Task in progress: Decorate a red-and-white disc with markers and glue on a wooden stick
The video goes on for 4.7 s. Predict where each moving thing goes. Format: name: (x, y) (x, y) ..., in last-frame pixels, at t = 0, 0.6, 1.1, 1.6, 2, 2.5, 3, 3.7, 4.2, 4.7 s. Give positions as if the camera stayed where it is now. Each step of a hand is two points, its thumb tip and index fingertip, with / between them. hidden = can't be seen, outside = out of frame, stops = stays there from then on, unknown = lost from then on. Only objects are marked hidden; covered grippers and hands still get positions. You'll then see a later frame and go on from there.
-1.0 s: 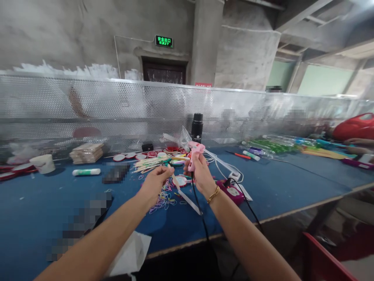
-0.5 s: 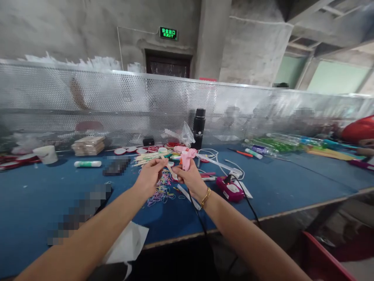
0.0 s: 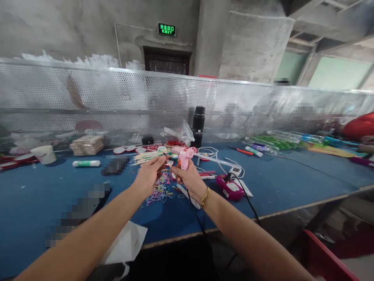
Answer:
pink hot glue gun: (185, 158) (189, 155) (184, 171) (186, 171) (183, 171) (185, 171) (187, 170) (188, 170) (189, 170) (195, 167)
flat wooden stick: (170, 165) (164, 166) (160, 167) (162, 169) (162, 169) (163, 171) stops
left hand: (168, 155)/(168, 157) (161, 151)/(161, 154) (160, 154)/(160, 157) (161, 155)/(162, 156) (161, 155)/(162, 157) (161, 155)/(162, 157) (161, 154)/(162, 157) (163, 155)/(164, 157) stops
right hand: (170, 167)/(181, 163) (181, 156)/(181, 160) (183, 175)/(178, 184) stops

